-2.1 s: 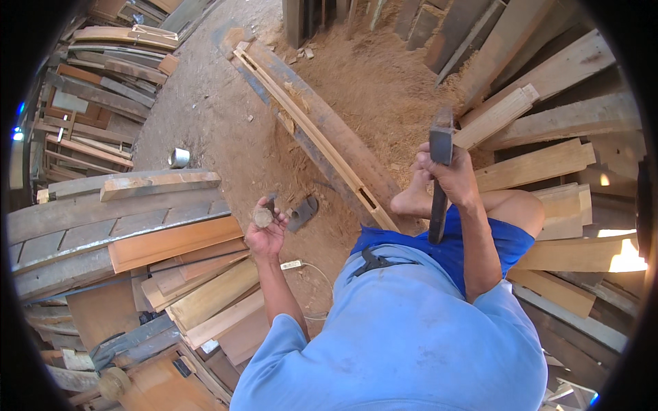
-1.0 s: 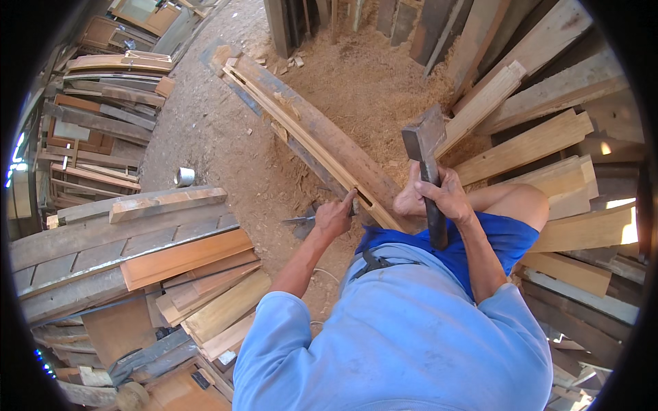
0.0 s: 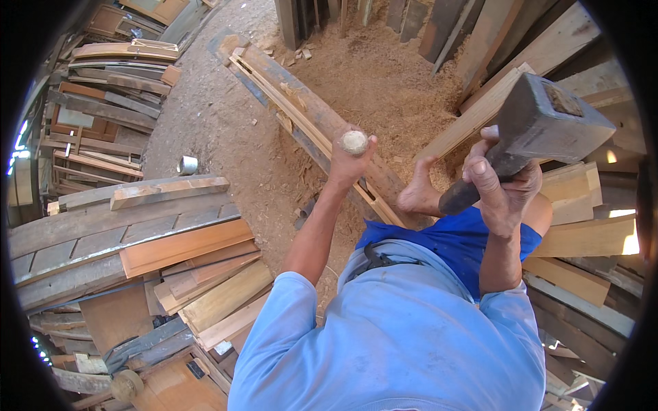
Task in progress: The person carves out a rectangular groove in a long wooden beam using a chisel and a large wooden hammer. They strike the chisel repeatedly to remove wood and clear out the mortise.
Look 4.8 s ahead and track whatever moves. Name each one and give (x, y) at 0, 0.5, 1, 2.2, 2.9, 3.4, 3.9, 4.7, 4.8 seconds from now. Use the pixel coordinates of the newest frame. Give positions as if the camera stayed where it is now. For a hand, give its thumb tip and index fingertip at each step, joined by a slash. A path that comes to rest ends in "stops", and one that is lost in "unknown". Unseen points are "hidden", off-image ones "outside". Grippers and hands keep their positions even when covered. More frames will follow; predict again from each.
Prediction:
chisel with round wooden handle: (354, 143) (347, 143) (357, 145) (350, 180) (352, 196) (342, 179) (332, 162) (354, 147) (358, 149)
large wedge-headed hammer with dark handle: (524, 142) (521, 140) (500, 131) (484, 105) (377, 176) (380, 181) (423, 172) (498, 148) (496, 139)
left hand: (375, 138)/(365, 141) (366, 138)/(359, 141) (376, 141)/(368, 142) (369, 174)/(363, 170) (376, 183)/(371, 175) (375, 184)/(373, 177) (350, 152)/(343, 155) (375, 141)/(366, 145) (378, 142)/(369, 145)
right hand: (473, 159)/(486, 128) (473, 156)/(483, 128) (446, 151)/(456, 125) (395, 134)/(402, 114) (387, 182)/(386, 169) (388, 189)/(391, 175) (412, 200)/(413, 183) (457, 167)/(465, 155) (454, 159)/(464, 146)

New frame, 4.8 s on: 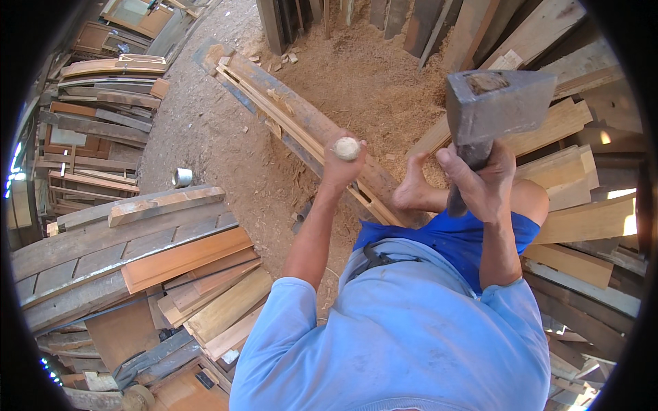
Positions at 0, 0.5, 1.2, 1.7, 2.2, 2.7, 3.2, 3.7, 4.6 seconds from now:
chisel with round wooden handle: (347, 150) (345, 165) (351, 191) (347, 190) (356, 198) (320, 160) (333, 154) (351, 155) (358, 154)
large wedge-headed hammer with dark handle: (483, 129) (429, 90) (448, 136) (394, 118) (386, 145) (400, 169) (460, 169) (452, 175) (464, 103)
left hand: (366, 142)/(357, 146) (361, 157)/(355, 158) (371, 181)/(362, 182) (363, 181)/(358, 174) (371, 191)/(364, 184) (339, 151)/(332, 154) (353, 142)/(344, 143) (372, 147)/(363, 151) (374, 150)/(365, 154)
right hand: (441, 153)/(451, 140) (397, 118)/(406, 104) (381, 166)/(378, 146) (369, 157)/(374, 138) (384, 177)/(382, 154) (392, 199)/(395, 183) (436, 197)/(444, 199) (429, 197)/(435, 201) (431, 128)/(435, 112)

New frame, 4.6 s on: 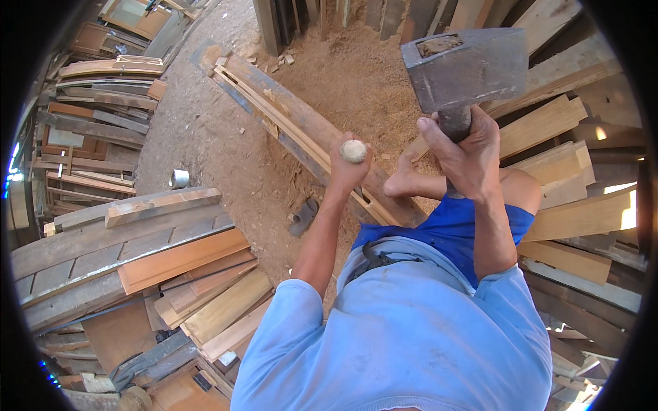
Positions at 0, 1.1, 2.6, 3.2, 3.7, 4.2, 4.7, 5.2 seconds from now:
chisel with round wooden handle: (354, 152) (360, 172) (339, 175) (343, 160) (359, 173) (356, 196) (389, 204) (355, 208)
large wedge-headed hammer with dark handle: (458, 97) (381, 149) (407, 142) (459, 133) (389, 148) (374, 167) (376, 162) (367, 185)
left hand: (369, 147)/(361, 151) (375, 160)/(369, 157) (354, 162)/(348, 162) (361, 152)/(355, 154) (374, 163)/(367, 157) (367, 187)/(362, 174) (393, 203)/(394, 186) (371, 195)/(368, 185)
right hand: (425, 121)/(429, 107) (397, 167)/(402, 155) (393, 172)/(394, 161) (426, 156)/(428, 152) (401, 175)/(407, 150) (382, 191)/(380, 166) (384, 179)/(388, 168) (388, 198)/(387, 176)

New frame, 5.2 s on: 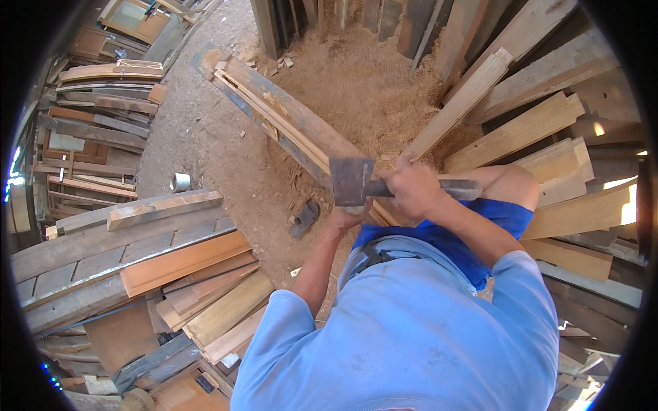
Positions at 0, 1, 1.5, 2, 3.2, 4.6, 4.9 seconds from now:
chisel with round wooden handle: (355, 209) (348, 154) (355, 152) (346, 170) (359, 168) (348, 161) (364, 171)
large wedge-headed hammer with dark handle: (366, 186) (488, 123) (437, 124) (403, 133) (395, 147) (421, 123) (385, 151)
left hand: (371, 196)/(367, 186) (365, 147)/(361, 148) (370, 148)/(365, 147) (363, 165)/(359, 159) (377, 163)/(372, 154) (367, 157)/(364, 155) (379, 160)/(376, 156)
right hand: (387, 199)/(385, 177) (449, 146)/(453, 139) (413, 152)/(417, 139) (402, 162)/(404, 143) (404, 173)/(405, 157) (414, 152)/(420, 138) (404, 170)/(407, 153)

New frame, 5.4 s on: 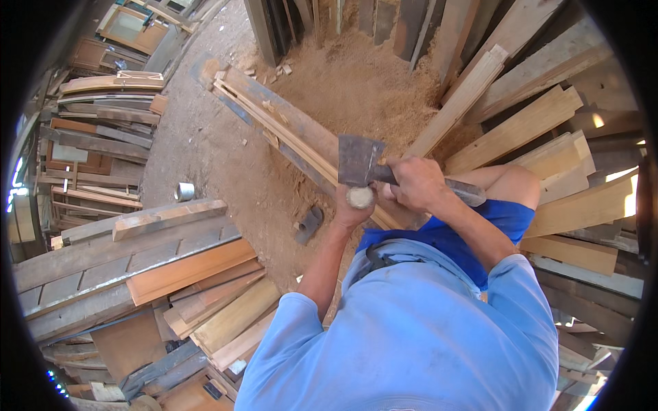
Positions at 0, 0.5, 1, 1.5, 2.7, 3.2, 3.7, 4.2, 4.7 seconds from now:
chisel with round wooden handle: (360, 196) (345, 174) (351, 177) (369, 176) (369, 212) (342, 161) (365, 174) (357, 198) hidden
large wedge-headed hammer with dark handle: (373, 170) (400, 141) (401, 142) (388, 149) (390, 186) (441, 146) (426, 141) (374, 175) (376, 191)
left hand: (379, 183)/(373, 172) (364, 167)/(360, 163) (367, 169)/(364, 167) (381, 167)/(379, 161) (382, 204)/(378, 193) (362, 154)/(356, 154) (380, 165)/(375, 162) (373, 182)/(371, 179) (370, 192)/(369, 184)
right hand: (393, 187)/(396, 172) (401, 171)/(398, 150) (402, 170)/(399, 151) (402, 172)/(406, 154) (387, 196)/(385, 181) (411, 167)/(413, 155) (404, 167)/(407, 152) (387, 184)/(385, 170) (383, 198)/(376, 178)

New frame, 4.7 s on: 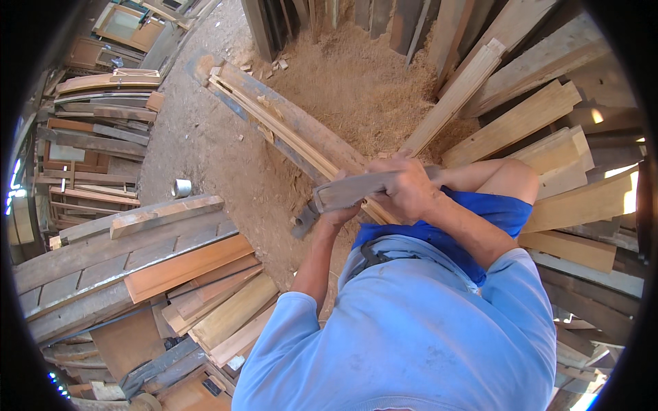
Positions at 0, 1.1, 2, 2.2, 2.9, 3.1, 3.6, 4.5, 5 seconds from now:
chisel with round wooden handle: hidden (344, 193) (330, 160) (334, 169) (342, 188) (344, 172) (345, 160) (345, 187) (345, 202)
large wedge-headed hammer with dark handle: (367, 186) (365, 162) (418, 132) (419, 133) (394, 148) (409, 138) (423, 121) (360, 162) (363, 178)
left hand: (363, 187)/(362, 179) (360, 186)/(357, 175) (350, 150)/(346, 150) (353, 162)/(350, 160) (358, 174)/(350, 166) (362, 162)/(355, 157) (362, 152)/(357, 149) (362, 173)/(359, 169) (367, 182)/(363, 175)
right hand: (375, 193)/(367, 173) (367, 187)/(369, 167) (397, 162)/(399, 151) (394, 167)/(397, 152) (386, 177)/(389, 161) (395, 168)/(396, 157) (405, 150)/(405, 139) (381, 172)/(380, 155) (378, 186)/(379, 171)

